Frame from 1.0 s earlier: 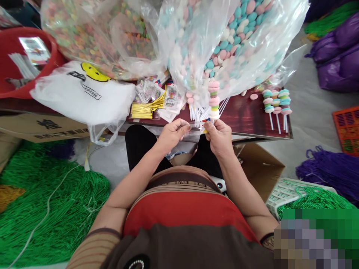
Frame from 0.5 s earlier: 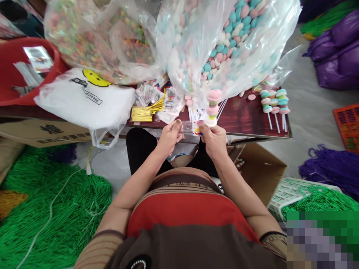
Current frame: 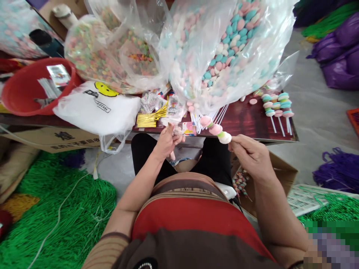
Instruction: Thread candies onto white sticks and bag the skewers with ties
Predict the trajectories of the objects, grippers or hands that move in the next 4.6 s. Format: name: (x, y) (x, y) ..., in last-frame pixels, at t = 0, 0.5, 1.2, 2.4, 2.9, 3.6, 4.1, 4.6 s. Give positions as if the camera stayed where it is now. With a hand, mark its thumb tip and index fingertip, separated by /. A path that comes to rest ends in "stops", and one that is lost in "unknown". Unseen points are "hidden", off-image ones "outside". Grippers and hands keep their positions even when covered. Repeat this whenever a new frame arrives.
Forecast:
pink and white candy skewer: (216, 130) (217, 138) (211, 142) (200, 141) (205, 116) (189, 114) (198, 112) (192, 110)
clear printed candy wrapper: (185, 129) (191, 135) (196, 141) (197, 141) (192, 100) (183, 106) (195, 102) (191, 107)
left hand: (171, 119)/(174, 134) (184, 126)/(182, 137) (193, 134)/(195, 138) (198, 147)/(197, 145) (205, 139)/(199, 135) (201, 116)/(202, 120) (199, 121)/(203, 115) (202, 122)/(204, 126)
right hand: (232, 142)/(225, 148) (236, 141)/(230, 142) (230, 144)/(227, 146) (218, 144)/(214, 144) (222, 136)/(214, 131) (203, 138)/(201, 139) (201, 137)/(197, 139) (200, 140)/(204, 123)

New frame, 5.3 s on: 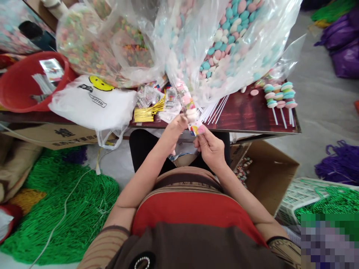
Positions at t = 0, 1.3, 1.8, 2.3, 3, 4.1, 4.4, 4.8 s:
pink and white candy skewer: (187, 102) (193, 119) (149, 105) (139, 108) (134, 108) stops
clear printed candy wrapper: (186, 100) (197, 115) (149, 102) (139, 104) (133, 105) stops
left hand: (193, 114)/(194, 121) (191, 128)/(193, 135) (154, 114)/(156, 123) (145, 115)/(148, 121) (140, 114)/(144, 120) stops
right hand: (198, 134)/(192, 124) (185, 122)/(186, 117) (161, 103)/(159, 102) (161, 102)/(162, 104) (160, 102)/(160, 106) (160, 107)/(161, 110) (164, 107)/(162, 108) (163, 101)/(162, 105)

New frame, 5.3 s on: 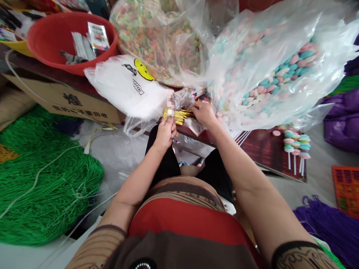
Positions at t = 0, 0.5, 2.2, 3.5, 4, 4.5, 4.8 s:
pink and white candy skewer: (170, 105) (171, 105) (202, 110) (214, 119) (213, 118) (209, 125) (220, 124)
clear printed candy wrapper: (170, 102) (171, 102) (204, 107) (216, 115) (218, 115) (209, 121) (222, 118)
gold twist tie: hidden hidden (198, 125) (211, 130) (204, 127) (210, 138) (225, 133)
left hand: (175, 111)/(174, 120) (174, 111)/(175, 120) (199, 117)/(195, 128) (210, 126)/(210, 139) (203, 126)/(204, 128) (204, 110)/(221, 126) (214, 119)/(217, 147)
right hand: (192, 107)/(188, 109) (190, 108)/(188, 110) (200, 125)/(198, 127) (211, 129)/(210, 133) (207, 126)/(207, 132) (212, 138)/(213, 139) (227, 135)/(224, 138)

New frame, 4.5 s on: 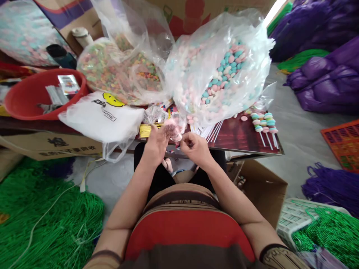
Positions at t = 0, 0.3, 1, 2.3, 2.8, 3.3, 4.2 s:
pink and white candy skewer: (173, 132) (180, 129) (188, 159) hidden hidden hidden hidden
clear printed candy wrapper: (171, 129) (179, 124) (189, 161) hidden hidden hidden hidden
gold twist tie: (181, 142) (187, 135) hidden hidden hidden hidden hidden
blue, pink and white candy skewer: (257, 123) (257, 123) (257, 123) (259, 123) (202, 145) (204, 139) (210, 118)
clear printed candy wrapper: hidden hidden hidden hidden hidden (179, 122) (194, 133)
left hand: (155, 123)/(181, 130) (167, 128)/(186, 148) (189, 154)/(194, 151) (197, 149)/(199, 148) (203, 140)/(201, 128) (183, 127)/(182, 122) (181, 135)/(186, 134)
right hand: (182, 141)/(184, 143) (189, 136)/(189, 139) (190, 144)/(191, 147) (260, 139)/(256, 139) (210, 162)/(207, 164) (199, 155)/(199, 157) (204, 128)/(200, 135)

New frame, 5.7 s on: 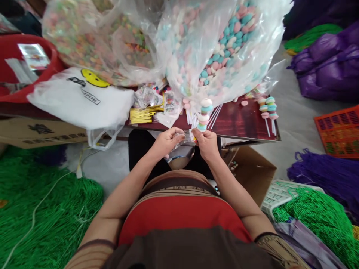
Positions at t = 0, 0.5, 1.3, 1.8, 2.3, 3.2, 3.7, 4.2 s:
blue, pink and white candy skewer: (204, 116) (192, 112) (196, 130) (198, 135) (196, 133) (197, 136) (191, 131) (189, 128)
clear printed candy wrapper: (188, 137) (177, 137) (170, 128) (172, 133) (170, 133) (179, 134) (176, 119) (184, 118)
left hand: (185, 133)/(181, 138) (175, 132)/(174, 135) (163, 124)/(165, 126) (168, 126)/(169, 129) (167, 127)/(168, 130) (175, 129)/(174, 132) (159, 122)/(185, 124) (196, 130)/(196, 128)
right hand: (190, 128)/(192, 138) (180, 129)/(186, 136) (211, 139)/(212, 146) (215, 137)/(211, 138) (214, 139)/(212, 141) (214, 140)/(213, 141) (204, 141)/(201, 146) (198, 144)/(193, 144)

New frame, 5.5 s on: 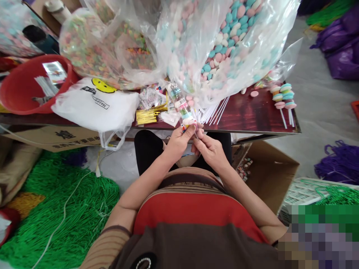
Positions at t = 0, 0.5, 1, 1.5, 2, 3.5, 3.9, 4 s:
blue, pink and white candy skewer: (185, 114) (189, 106) (185, 109) (190, 117) (202, 128) (133, 105) (151, 104) hidden
clear printed candy wrapper: (181, 106) (187, 102) (183, 103) (191, 113) (207, 122) (132, 102) (150, 100) hidden
gold twist tie: hidden hidden hidden hidden hidden (160, 105) (156, 117) (161, 120)
left hand: (198, 123)/(204, 128) (199, 128)/(191, 137) (196, 120)/(199, 116) (197, 129)/(197, 135) (206, 141)/(199, 149) (138, 112)/(144, 120) (154, 112)/(153, 121) unknown
right hand: (193, 137)/(191, 145) (193, 138)/(191, 147) (191, 140)/(188, 149) (185, 147)/(190, 158) (194, 127)/(194, 126) (157, 99)/(159, 102) (156, 118)/(157, 118) (163, 119)/(164, 122)

